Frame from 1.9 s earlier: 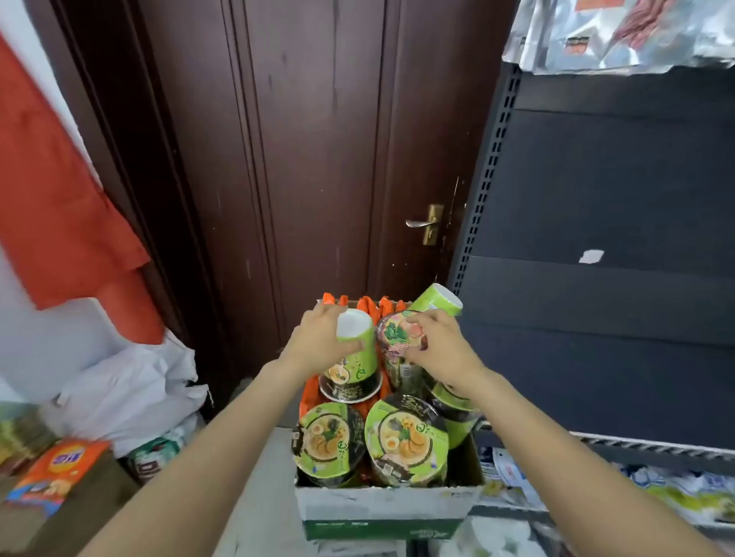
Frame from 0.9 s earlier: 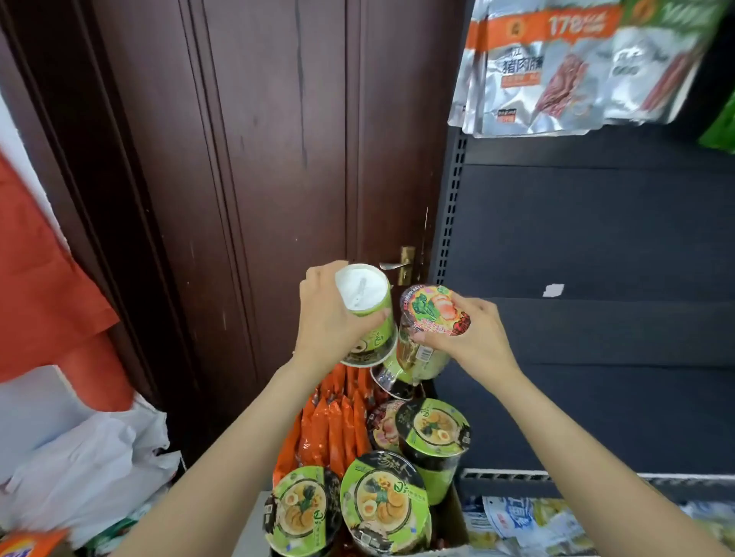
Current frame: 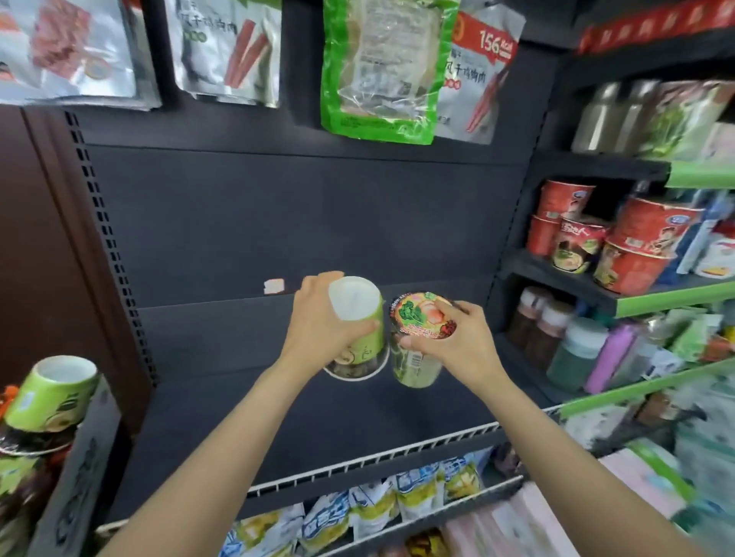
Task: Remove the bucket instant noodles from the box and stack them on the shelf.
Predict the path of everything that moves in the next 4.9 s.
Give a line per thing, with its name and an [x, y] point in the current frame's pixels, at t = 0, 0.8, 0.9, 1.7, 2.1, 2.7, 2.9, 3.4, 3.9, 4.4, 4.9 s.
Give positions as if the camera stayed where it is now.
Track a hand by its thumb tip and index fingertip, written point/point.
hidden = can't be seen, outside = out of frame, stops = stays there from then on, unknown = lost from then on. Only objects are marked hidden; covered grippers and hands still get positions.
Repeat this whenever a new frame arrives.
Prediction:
green and black noodle cup: [357, 328] [444, 294] [444, 296] [451, 304] [464, 294] [481, 278] [485, 283] [486, 294] stops
small noodle cup with pink lid: [420, 338] [474, 311] [474, 314] [474, 330] stops
left hand: [380, 322]/[355, 285] [466, 278]/[435, 258] [469, 279]/[437, 262] [468, 289]/[444, 272] [474, 277]/[451, 267] [482, 290]/[465, 278] [492, 289]/[477, 282] [486, 278]/[478, 269] [486, 282]/[476, 275] [434, 273]/[425, 268] [222, 345]/[218, 342]
right hand: [401, 340]/[428, 301] [474, 304]/[482, 287] [475, 306]/[481, 291] [477, 321]/[482, 307] [489, 288]/[476, 299] [505, 268]/[503, 252] [503, 273]/[495, 257] [500, 289]/[488, 274] [498, 285]/[489, 276] [443, 283]/[432, 275] [267, 331]/[254, 332]

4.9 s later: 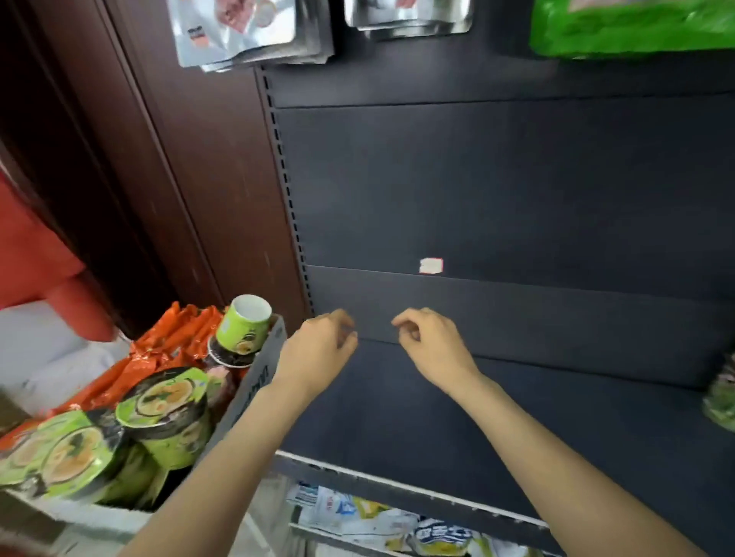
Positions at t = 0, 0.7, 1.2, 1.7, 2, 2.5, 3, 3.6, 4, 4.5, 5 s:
green and black noodle cup: [241, 330] [227, 318] [205, 311] [137, 329] [178, 363] [211, 372] [438, 388] outside outside outside outside
green and black noodle cup: [169, 416] [169, 416] [169, 416] [169, 416] [166, 417] [176, 401] [351, 375] [693, 403] outside outside outside
left hand: [353, 330]/[352, 323] [230, 326]/[226, 296] [203, 308]/[201, 303] [148, 321]/[147, 293] [149, 388]/[170, 330] [147, 418]/[185, 366] [364, 370]/[345, 317] outside/[680, 341] outside outside outside
right hand: [404, 325]/[391, 321] [234, 324]/[259, 288] [208, 316]/[239, 286] [131, 358]/[213, 302] [169, 385]/[225, 350] [192, 392]/[249, 362] [403, 407]/[466, 379] outside outside outside outside

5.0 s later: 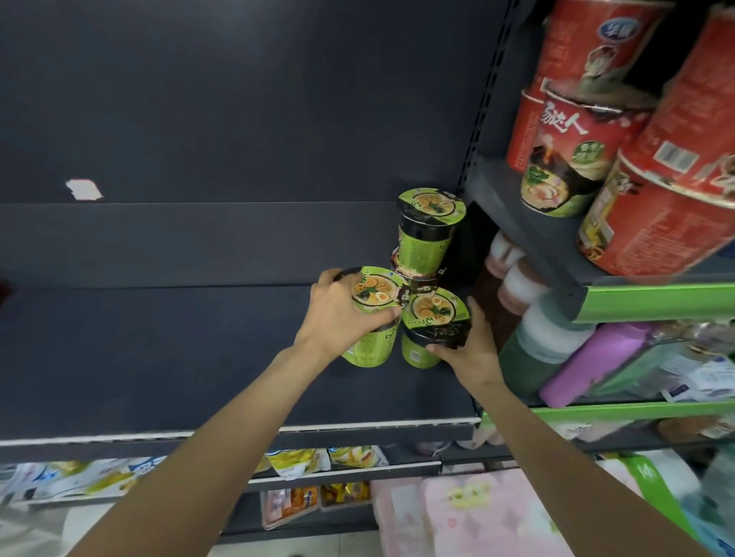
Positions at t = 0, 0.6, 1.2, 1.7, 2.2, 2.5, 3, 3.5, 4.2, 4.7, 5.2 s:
green and black noodle cup: [372, 316] [426, 276] [439, 278] [460, 280] stops
left hand: [397, 309]/[361, 270] [450, 281]/[421, 230] [423, 264]/[413, 242] [282, 259]/[279, 250] outside outside outside outside outside outside outside
right hand: [427, 349]/[464, 302] [415, 299]/[446, 236] [441, 294]/[450, 248] [321, 280]/[317, 263] outside outside outside outside outside outside outside

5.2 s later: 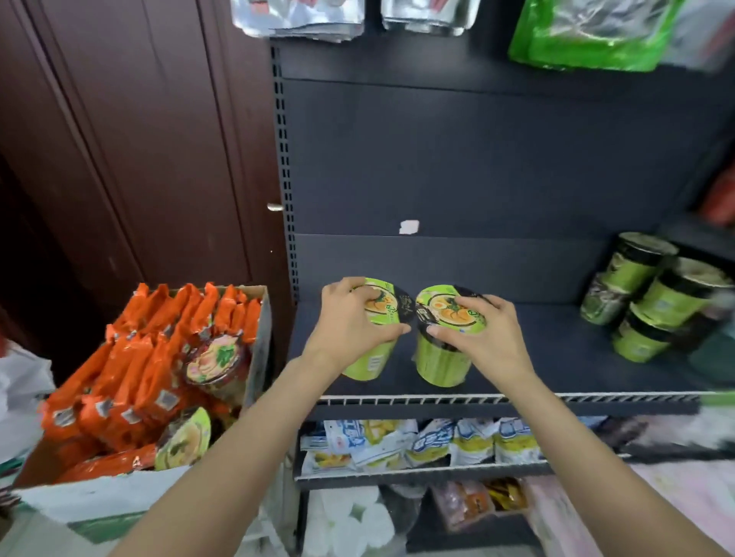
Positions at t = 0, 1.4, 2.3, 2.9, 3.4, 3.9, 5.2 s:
green and black noodle cup: [447, 333] [559, 293] [568, 310] stops
green and black noodle cup: [374, 327] [533, 274] [549, 278] [576, 268] [582, 264] stops
left hand: [409, 328]/[381, 291] [574, 258]/[546, 244] [597, 261]/[569, 244] [606, 266]/[599, 237] [599, 240]/[595, 225] [496, 253]/[489, 249] [170, 376]/[165, 345]
right hand: [427, 329]/[450, 296] [562, 282]/[575, 268] [592, 275]/[587, 249] [615, 248]/[612, 237] [616, 237]/[607, 230] [526, 256]/[511, 253] [202, 388]/[214, 336]

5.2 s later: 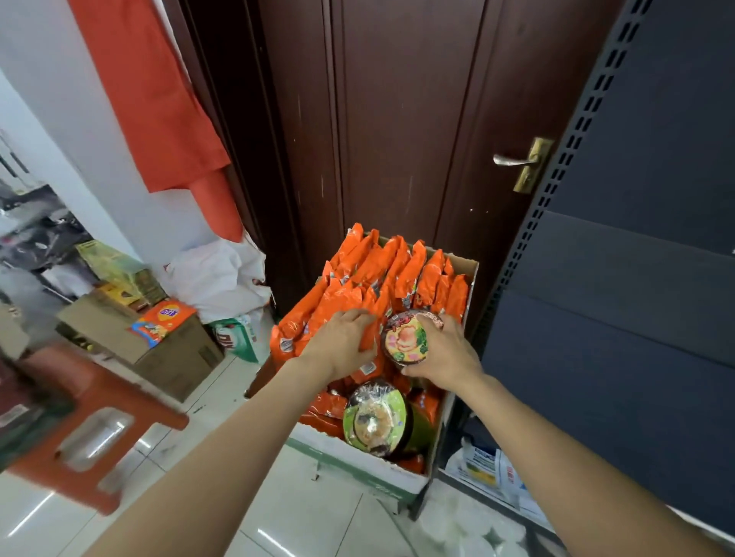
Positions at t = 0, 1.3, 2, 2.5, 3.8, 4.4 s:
small noodle cup with pink lid: [410, 340] [479, 380] [641, 412] outside outside outside
green and black noodle cup: [385, 420] [380, 419] [508, 361] outside outside outside
left hand: [375, 346]/[374, 307] [401, 389]/[404, 387] [508, 299]/[506, 306] outside outside outside
right hand: [400, 369]/[420, 313] [463, 395]/[522, 338] [577, 407]/[664, 353] outside outside outside

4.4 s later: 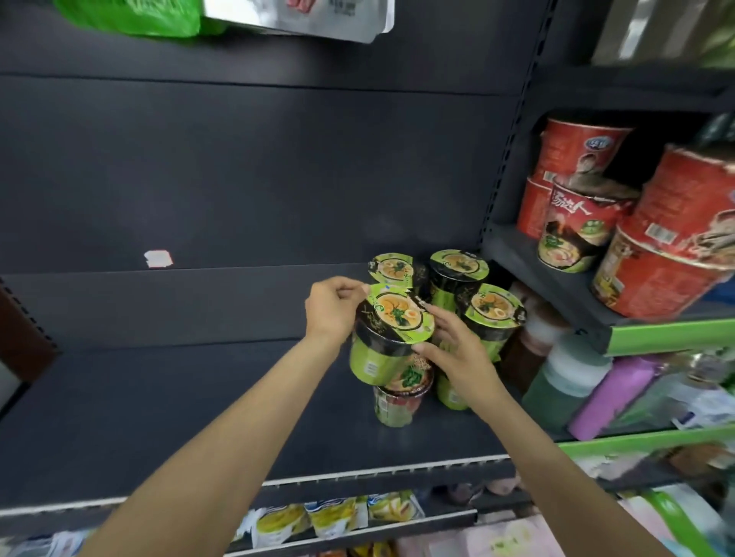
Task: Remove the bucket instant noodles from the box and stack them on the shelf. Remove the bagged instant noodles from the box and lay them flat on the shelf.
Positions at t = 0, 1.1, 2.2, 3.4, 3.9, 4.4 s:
green and black noodle cup: [388, 333] [415, 341] stops
left hand: [366, 284]/[368, 287] [229, 334]/[234, 322] outside outside outside outside
right hand: [412, 346]/[419, 305] [291, 347]/[274, 326] outside outside outside outside

